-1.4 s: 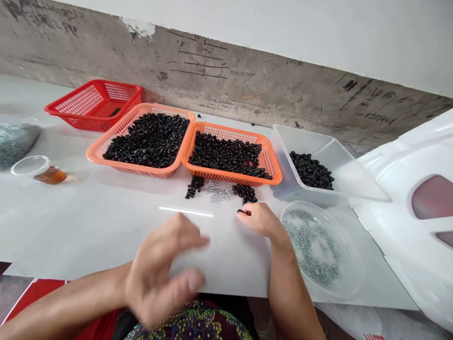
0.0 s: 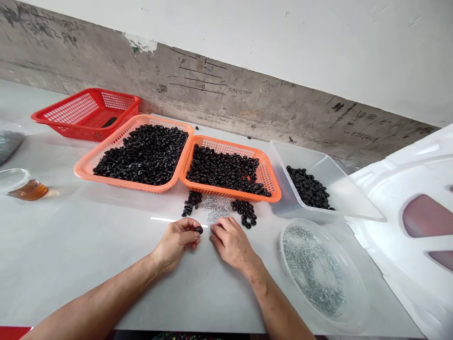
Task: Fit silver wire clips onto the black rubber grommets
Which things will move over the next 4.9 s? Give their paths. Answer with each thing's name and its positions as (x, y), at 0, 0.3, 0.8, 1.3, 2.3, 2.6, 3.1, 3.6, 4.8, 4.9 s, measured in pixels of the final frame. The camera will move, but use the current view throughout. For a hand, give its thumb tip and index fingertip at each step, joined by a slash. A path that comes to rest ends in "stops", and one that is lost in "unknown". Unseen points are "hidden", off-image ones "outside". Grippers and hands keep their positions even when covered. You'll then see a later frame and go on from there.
black rubber grommet: (199, 230) (200, 230) (202, 232) (204, 236) (203, 230) (204, 235) (201, 240) (203, 264) (205, 233) (206, 233)
silver wire clip: hidden hidden (216, 231) (215, 235) (208, 242) (208, 241) hidden hidden hidden hidden
left hand: (201, 236)/(200, 230) (202, 234)/(201, 229) (205, 235)/(204, 229) (207, 240)/(205, 234) (203, 233)/(202, 228) (204, 237)/(203, 232) (203, 244)/(204, 237) (203, 267)/(207, 259) (206, 235)/(209, 229) (205, 234)/(208, 229)
right hand: (214, 234)/(211, 233) (219, 231)/(212, 234) (220, 233)/(218, 235) (219, 235)/(218, 237) (209, 243)/(218, 254) (201, 253)/(214, 257) (220, 223)/(221, 231) (188, 210)/(185, 214) (216, 230)/(211, 229) (215, 232)/(210, 229)

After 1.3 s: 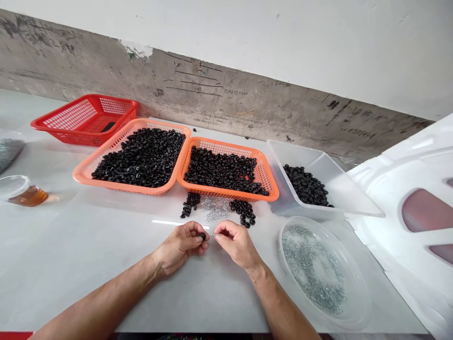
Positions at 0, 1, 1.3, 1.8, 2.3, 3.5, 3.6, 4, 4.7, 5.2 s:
black rubber grommet: (202, 236) (200, 231) (202, 235) (199, 240) (201, 264) (203, 233) (204, 233) (203, 234) (202, 233) (204, 237)
silver wire clip: (213, 235) (206, 243) (207, 242) hidden hidden hidden hidden hidden hidden hidden
left hand: (205, 240)/(204, 234) (201, 233)/(200, 228) (201, 237)/(201, 232) (201, 244)/(202, 238) (200, 267)/(205, 258) (203, 235)/(206, 230) (203, 234)/(206, 229) (205, 237)/(205, 231) (202, 237)/(204, 233) (199, 239)/(208, 240)
right hand: (217, 235)/(216, 237) (207, 244)/(217, 254) (199, 254)/(213, 257) (218, 223)/(219, 231) (186, 211)/(183, 215) (214, 230)/(209, 229) (213, 232)/(208, 230) (210, 232)/(209, 233) (213, 235)/(203, 236) (214, 238)/(209, 245)

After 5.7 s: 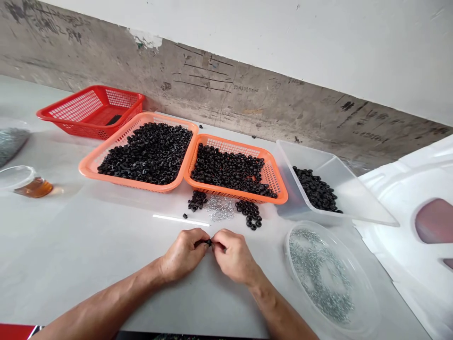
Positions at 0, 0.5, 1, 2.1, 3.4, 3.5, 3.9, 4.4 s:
black rubber grommet: (208, 243) (214, 250) hidden hidden hidden hidden hidden hidden
black rubber grommet cap: (210, 243) (216, 250) hidden hidden hidden hidden hidden hidden
black rubber grommet: hidden hidden hidden (251, 225) (210, 244) (209, 242) (208, 238) (210, 241)
silver wire clip: hidden hidden hidden hidden hidden hidden (227, 225) (215, 241)
left hand: (204, 245)/(213, 246) (209, 250)/(218, 254) (221, 255)/(230, 240) (185, 216)/(189, 210) (209, 246)/(210, 248) (208, 244)/(210, 246) (209, 242)/(209, 239) (208, 244)/(212, 240)
right hand: (217, 245)/(214, 251) (215, 256)/(204, 249) (210, 257)/(199, 254) (257, 226)/(257, 229) (232, 226)/(229, 224) (233, 226)/(228, 224) (231, 225)/(229, 229) (216, 241)/(217, 246)

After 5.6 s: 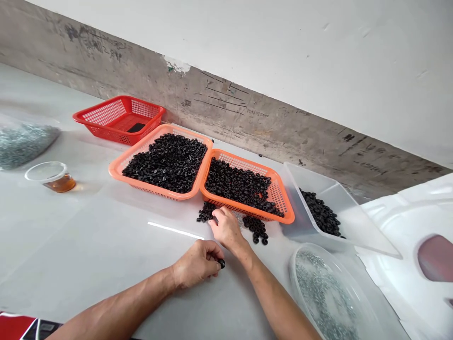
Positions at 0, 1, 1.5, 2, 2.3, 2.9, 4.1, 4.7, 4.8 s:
black rubber grommet: (222, 263) (220, 249) (219, 250) (219, 251) (221, 255) (217, 259) (240, 248) hidden hidden
black rubber grommet cap: (214, 219) (227, 248) (223, 251) (222, 252) (223, 256) (220, 259) (241, 249) hidden hidden
left hand: (218, 268)/(223, 264) (223, 252)/(221, 248) (220, 253)/(220, 247) (214, 253)/(221, 254) (215, 258)/(222, 261) (212, 262)/(219, 263) (225, 258)/(224, 239) (221, 252)/(219, 242) (221, 253)/(219, 242)
right hand: (213, 220)/(211, 219) (231, 250)/(225, 246) (227, 252)/(224, 255) (230, 256)/(223, 262) (229, 257)/(225, 263) (223, 261)/(223, 264) (251, 252)/(241, 243) (279, 235)/(272, 232) (277, 240)/(272, 239)

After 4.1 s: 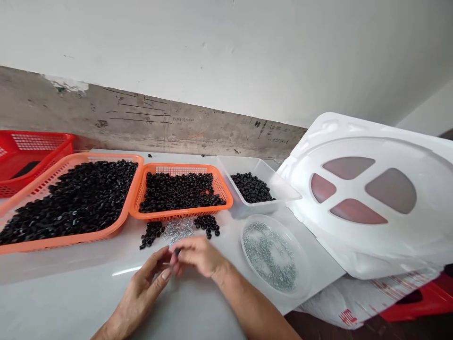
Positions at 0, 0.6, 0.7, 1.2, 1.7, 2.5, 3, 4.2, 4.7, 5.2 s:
black rubber grommet: hidden hidden hidden (214, 230) (185, 253) (165, 265) (165, 263) (160, 258) (162, 263) (161, 276)
left hand: (168, 269)/(169, 249) (167, 264)/(167, 254) (167, 265)/(168, 254) (168, 267)/(170, 256) (170, 270)/(176, 260) (166, 267)/(167, 268) (167, 264)/(168, 265) (162, 260)/(164, 251) (164, 263)/(166, 258) (163, 283)/(164, 273)
right hand: (187, 249)/(179, 245) (222, 218)/(217, 218) (222, 223)/(219, 224) (215, 232)/(216, 226) (188, 255)/(183, 243) (193, 238)/(190, 240) (191, 240)/(188, 244) (171, 257)/(170, 261) (167, 262)/(169, 263) (170, 243)/(167, 244)

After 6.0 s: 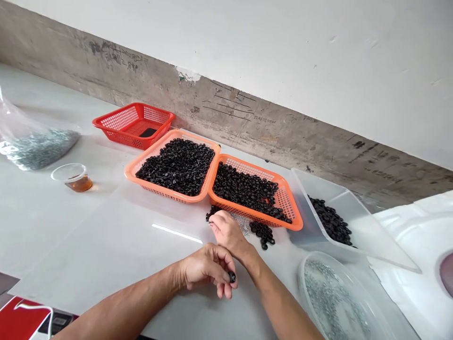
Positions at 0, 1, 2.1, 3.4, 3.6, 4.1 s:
black rubber grommet: (231, 277) (230, 251) (229, 256) (224, 256) (230, 259) (230, 264)
black rubber grommet cap: (209, 219) (235, 251) (231, 256) (227, 256) (233, 260) (232, 264)
left hand: (231, 280)/(233, 273) (232, 252)/(230, 248) (224, 257)/(231, 261) (223, 261)/(228, 262) (228, 262)/(236, 266) (236, 272)/(246, 262)
right hand: (214, 224)/(211, 226) (240, 253)/(234, 249) (237, 258)/(233, 262) (232, 259)/(229, 263) (234, 263)/(233, 261) (233, 267)/(224, 264)

